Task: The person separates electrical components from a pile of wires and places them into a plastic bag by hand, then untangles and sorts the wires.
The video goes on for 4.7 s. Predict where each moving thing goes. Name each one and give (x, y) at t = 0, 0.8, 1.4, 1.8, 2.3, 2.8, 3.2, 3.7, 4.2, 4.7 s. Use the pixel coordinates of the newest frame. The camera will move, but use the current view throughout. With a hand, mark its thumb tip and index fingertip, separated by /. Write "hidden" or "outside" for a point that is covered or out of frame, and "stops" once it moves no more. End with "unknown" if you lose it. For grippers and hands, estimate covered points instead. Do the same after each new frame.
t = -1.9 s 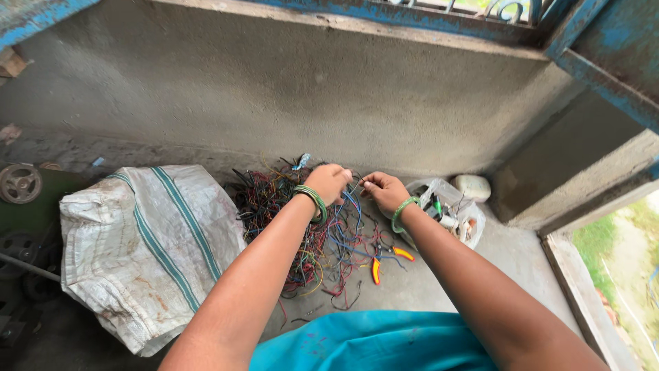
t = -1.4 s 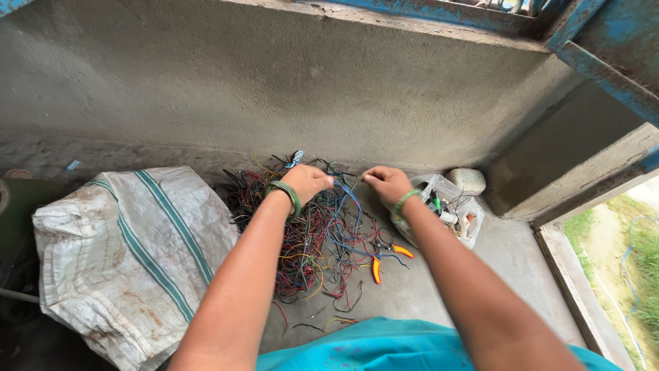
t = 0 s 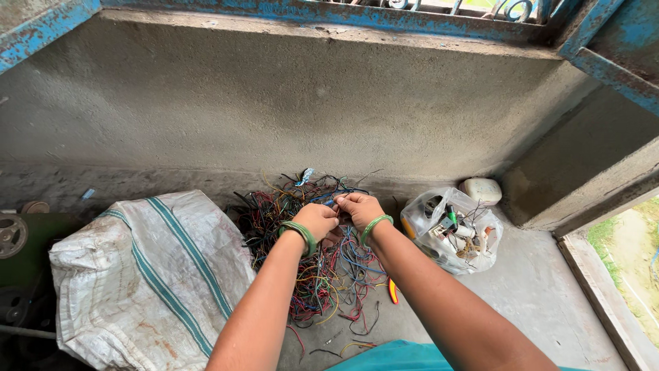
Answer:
small bunch of red, yellow and black wire strands: (339, 207) (288, 215) (295, 224) (295, 224) (329, 223) (322, 235) (285, 223) (305, 229) (334, 225) (289, 221)
left hand: (335, 221)/(340, 223) (286, 209)/(290, 213) (291, 219)/(297, 220) (293, 219)/(298, 223) (320, 218)/(329, 225) (316, 237)/(319, 245) (281, 220)/(287, 226) (296, 215)/(304, 224) (330, 224)/(334, 233) (284, 218)/(289, 224)
right hand: (339, 197)/(335, 199) (331, 268)/(333, 260) (352, 246)/(348, 238) (335, 268)/(331, 265) (340, 217)/(341, 215) (343, 218)/(350, 218) (340, 239)/(339, 238) (333, 227)/(329, 223) (345, 206)/(341, 197) (340, 261)/(335, 257)

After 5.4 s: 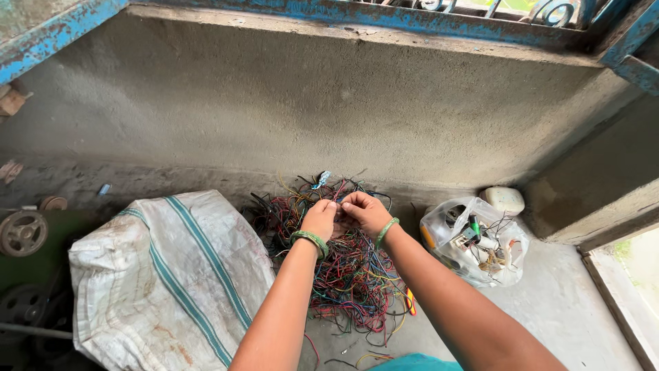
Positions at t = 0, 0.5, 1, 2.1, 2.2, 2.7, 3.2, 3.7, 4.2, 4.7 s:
small bunch of red, yellow and black wire strands: (338, 205) (341, 218) (269, 236) (309, 226) (313, 225) (328, 209) (325, 215) (325, 213) (330, 218) (289, 209)
left hand: (332, 205)/(338, 209) (338, 222)/(341, 230) (269, 226)/(275, 233) (307, 221)/(313, 229) (310, 219)/(316, 227) (329, 207)/(338, 209) (319, 215)/(325, 218) (325, 213)/(332, 216) (331, 223)/(333, 229) (289, 205)/(296, 210)
right hand: (345, 205)/(343, 206) (378, 194)/(377, 198) (345, 241)/(342, 236) (342, 245)/(339, 241) (343, 239)/(340, 235) (332, 200)/(328, 200) (378, 166)/(374, 168) (335, 217)/(327, 208) (352, 204)/(348, 204) (331, 264)/(327, 272)

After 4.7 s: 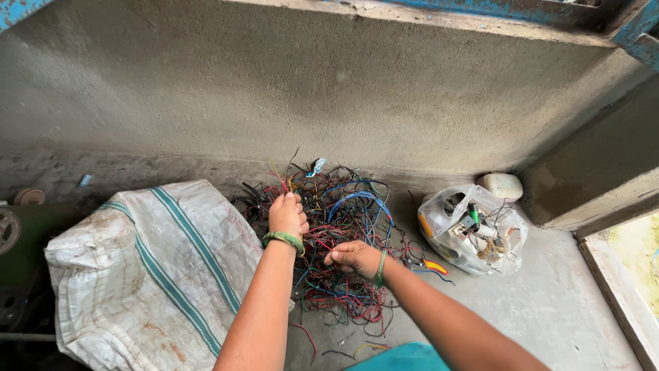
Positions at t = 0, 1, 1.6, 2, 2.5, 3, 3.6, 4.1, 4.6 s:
small bunch of red, yellow and black wire strands: (289, 197) (279, 198) (335, 216) (283, 207) (283, 209) (309, 204) (318, 190) (338, 170) (304, 165)
left hand: (289, 193)/(297, 198) (270, 186)/(279, 191) (331, 221)/(332, 228) (285, 208)/(288, 217) (284, 207)/(288, 216) (309, 205)/(314, 214) (319, 193)/(324, 202) (338, 177)/(347, 181) (307, 162)/(313, 168)
right hand: (334, 253)/(330, 261) (348, 255)/(340, 260) (349, 218)/(352, 223) (329, 242)/(329, 238) (344, 245)/(344, 242) (358, 215)/(353, 204) (380, 166)/(378, 152) (351, 149)/(353, 137) (336, 258)/(339, 258)

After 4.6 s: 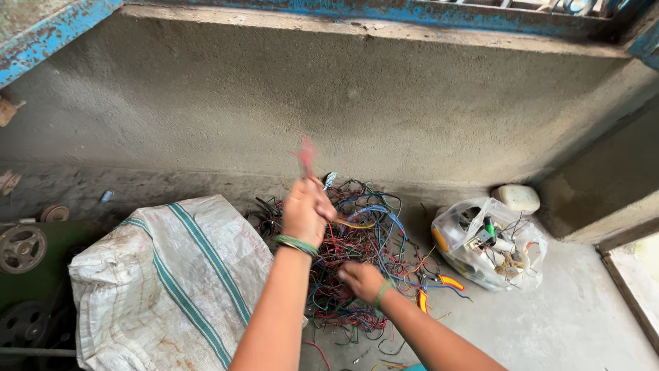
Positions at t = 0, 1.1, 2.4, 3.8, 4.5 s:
small bunch of red, yellow and black wire strands: (311, 183) (355, 210) (326, 221) (334, 203) (338, 237)
left hand: (314, 180)/(320, 186) (355, 219)/(363, 220) (325, 223)/(329, 233) (333, 209)/(342, 213) (338, 246)/(342, 251)
right hand: (344, 275)/(347, 275) (363, 204)/(361, 206) (347, 219)/(346, 228) (345, 189)/(345, 191) (376, 153)/(375, 156)

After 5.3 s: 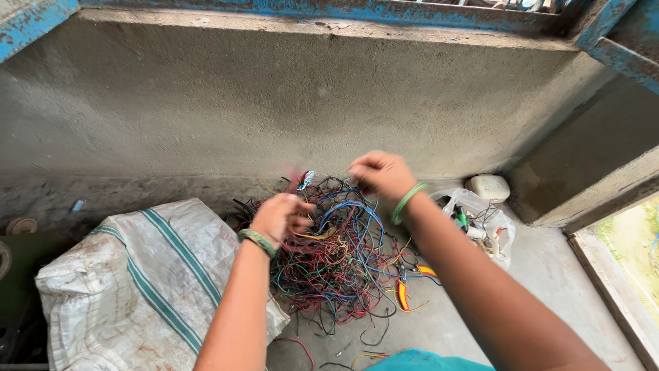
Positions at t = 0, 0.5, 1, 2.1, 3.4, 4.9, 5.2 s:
small bunch of red, yellow and black wire strands: (291, 199) (318, 216) (298, 210) (269, 215) (316, 215) (260, 210) (299, 217)
left hand: (292, 198)/(300, 203) (316, 221)/(322, 227) (302, 216)/(309, 219) (271, 215)/(276, 225) (315, 213)/(322, 222) (256, 205)/(262, 213) (300, 217)/(305, 225)
right hand: (354, 172)/(353, 172) (315, 170)/(315, 169) (315, 194)/(323, 185) (331, 246)/(334, 244) (336, 210)/(333, 214) (314, 270)/(320, 260) (318, 225)/(316, 227)

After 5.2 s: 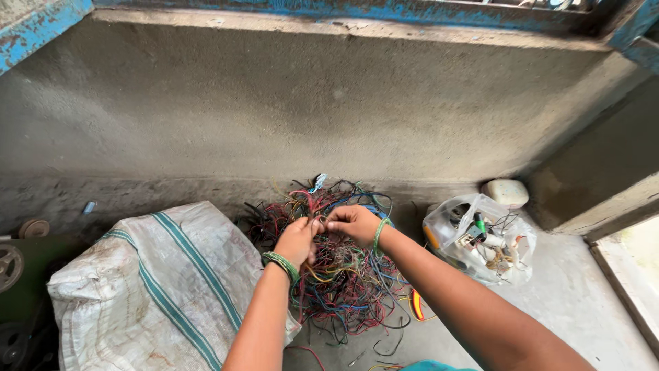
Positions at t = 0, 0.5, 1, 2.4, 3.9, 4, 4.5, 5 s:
small bunch of red, yellow and black wire strands: (312, 218) (292, 196) (277, 197) (284, 220) (342, 206) (327, 193) (229, 194) (301, 215)
left hand: (314, 219)/(318, 227) (298, 191)/(303, 202) (270, 189)/(279, 200) (285, 217)/(289, 227) (343, 208)/(344, 218) (328, 189)/(332, 199) (230, 186)/(239, 193) (311, 215)/(305, 218)
right hand: (331, 227)/(330, 229) (334, 231)/(331, 234) (337, 221)/(326, 214) (339, 257)/(343, 257) (356, 206)/(353, 192) (341, 214)/(339, 215) (333, 255)/(335, 250) (338, 245)/(336, 244)

